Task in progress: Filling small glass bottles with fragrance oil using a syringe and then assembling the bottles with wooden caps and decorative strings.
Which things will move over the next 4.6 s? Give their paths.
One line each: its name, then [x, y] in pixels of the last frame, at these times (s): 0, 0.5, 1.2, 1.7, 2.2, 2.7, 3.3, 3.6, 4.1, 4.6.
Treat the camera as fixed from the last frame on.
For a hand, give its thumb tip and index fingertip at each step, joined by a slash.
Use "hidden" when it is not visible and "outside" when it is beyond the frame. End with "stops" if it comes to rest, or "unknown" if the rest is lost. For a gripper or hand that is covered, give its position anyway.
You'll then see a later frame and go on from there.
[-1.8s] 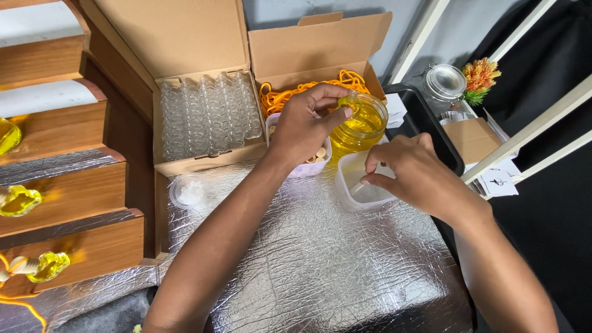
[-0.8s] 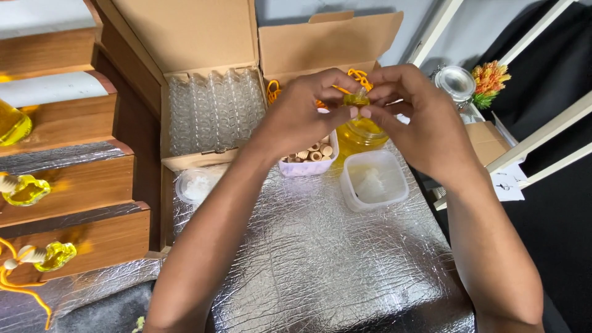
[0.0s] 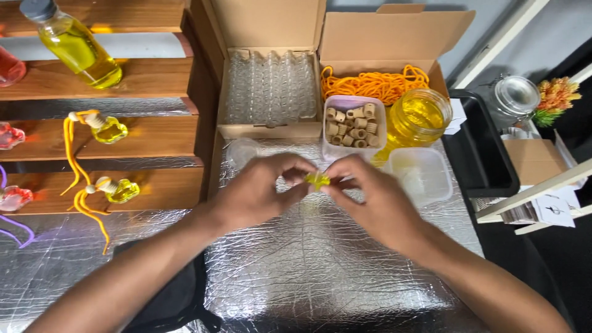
small glass bottle of yellow oil: [317, 180] [298, 189] [297, 195] [296, 194] [296, 194] [297, 194] [295, 191] stops
left hand: [308, 190]/[318, 174] [291, 199]/[297, 183] [288, 203]/[290, 191] [289, 202]/[292, 189] [287, 201]/[291, 190] [289, 201]/[293, 190] [295, 199]/[299, 184] [295, 195]/[301, 181] [294, 194]/[305, 176] [297, 191]/[297, 189]
right hand: [329, 192]/[329, 174] [310, 194]/[310, 178] [314, 189]/[307, 177] [243, 154]/[246, 157] [250, 148]/[243, 148] [295, 178]/[280, 178] [307, 187]/[295, 182] [311, 183]/[300, 178] [312, 187]/[299, 182] [311, 189]/[296, 183]

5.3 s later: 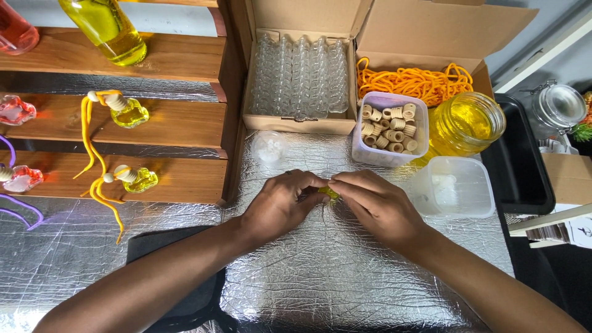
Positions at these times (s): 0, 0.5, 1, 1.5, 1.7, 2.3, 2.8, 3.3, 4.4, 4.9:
small glass bottle of yellow oil: [328, 191] [330, 186] [333, 185] [332, 191] [332, 193] [333, 191] [332, 192] [332, 181] [326, 173] [325, 175]
left hand: [325, 195]/[327, 186] [326, 193]/[330, 181] [329, 192]/[338, 167] [329, 198]/[336, 185] [327, 199]/[334, 186] [326, 197]/[331, 182] [327, 198]/[330, 186] [328, 188]/[330, 173] [316, 179]/[325, 165] [313, 181]/[321, 163]
right hand: [346, 193]/[329, 185] [339, 197]/[332, 175] [335, 206]/[336, 164] [335, 208]/[333, 172] [333, 210]/[330, 174] [336, 209]/[331, 173] [337, 207]/[330, 174] [338, 193]/[333, 161] [338, 181]/[334, 163] [339, 182]/[336, 162]

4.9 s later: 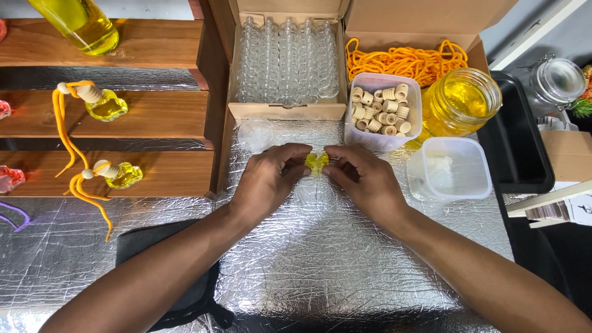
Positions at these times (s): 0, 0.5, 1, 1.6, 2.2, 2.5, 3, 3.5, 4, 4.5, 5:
ribbed wooden cap: hidden hidden hidden hidden hidden [372, 89] [346, 72] hidden hidden hidden hidden
orange string: hidden hidden hidden hidden hidden hidden hidden [370, 9] [383, 79] [343, 220] [320, 221]
left hand: [304, 168]/[310, 149] [305, 167]/[314, 151] [297, 169]/[307, 151] [328, 170]/[340, 167] [362, 98]/[368, 79] [368, 87]/[375, 69] [344, 74]/[357, 63] [320, 58]/[339, 49] [390, 146]/[397, 146] [352, 230]/[311, 216] [309, 185]/[326, 199]
right hand: [330, 168]/[326, 148] [330, 166]/[324, 149] [338, 166]/[337, 146] [379, 115]/[377, 116] [376, 110]/[378, 104] [384, 100]/[388, 91] [392, 55]/[388, 48] [377, 4]/[382, 10] [417, 43]/[431, 40] [364, 203]/[372, 186] [347, 244]/[355, 214]

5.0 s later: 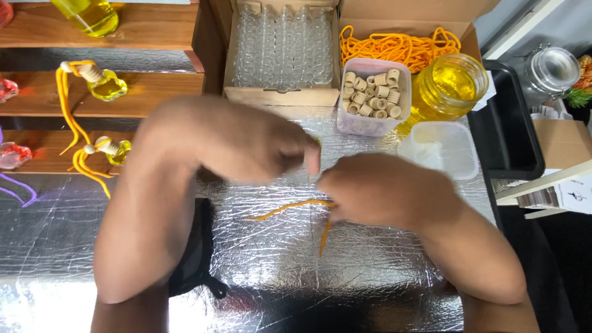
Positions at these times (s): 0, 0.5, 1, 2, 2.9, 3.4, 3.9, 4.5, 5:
ribbed wooden cap: hidden hidden [298, 166] [300, 168] [302, 174] [308, 183] [302, 175] [307, 178] [328, 162]
orange string: [310, 203] [355, 185] [362, 183] [326, 212] [325, 213] [324, 214] [323, 212] [325, 213] [335, 194]
left hand: [294, 163]/[313, 178] [312, 179]/[318, 175] [299, 177]/[306, 163] [304, 180]/[303, 161] [307, 186]/[302, 168] [310, 193]/[302, 178] [305, 188]/[300, 176] [302, 177]/[305, 172] [291, 180]/[295, 179]
right hand: [335, 224]/[343, 195] [308, 223]/[308, 220] [293, 200]/[300, 197] [313, 176]/[310, 170] [319, 177]/[312, 175] [316, 179]/[309, 181] [312, 187]/[303, 162] [312, 191]/[304, 166] [328, 173]/[323, 152]

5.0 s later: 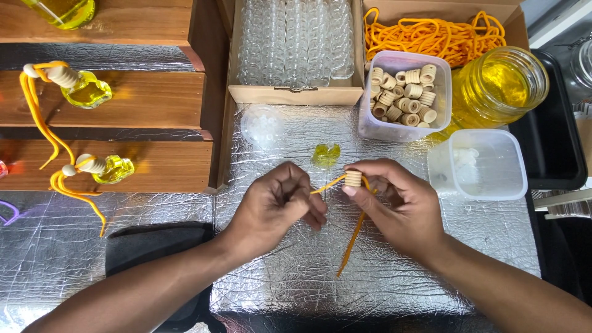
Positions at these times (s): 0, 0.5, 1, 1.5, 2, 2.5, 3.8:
ribbed wooden cap: [352, 179] [337, 194] [338, 192] [347, 179] [346, 172] [358, 162] [339, 201]
orange string: [361, 217] [358, 224] [342, 224] [343, 217] [343, 218] [345, 208] [333, 245]
left hand: [308, 198]/[313, 198] [322, 199]/[325, 216] [316, 194]/[323, 196] [325, 226]/[318, 241] [324, 233]/[327, 243] [326, 253]/[316, 242] [338, 215]/[339, 196]
right hand: [352, 191]/[347, 167] [339, 202]/[330, 182] [343, 199]/[332, 179] [349, 186]/[342, 168] [348, 184]/[344, 166] [353, 174]/[356, 161] [334, 239]/[327, 211]

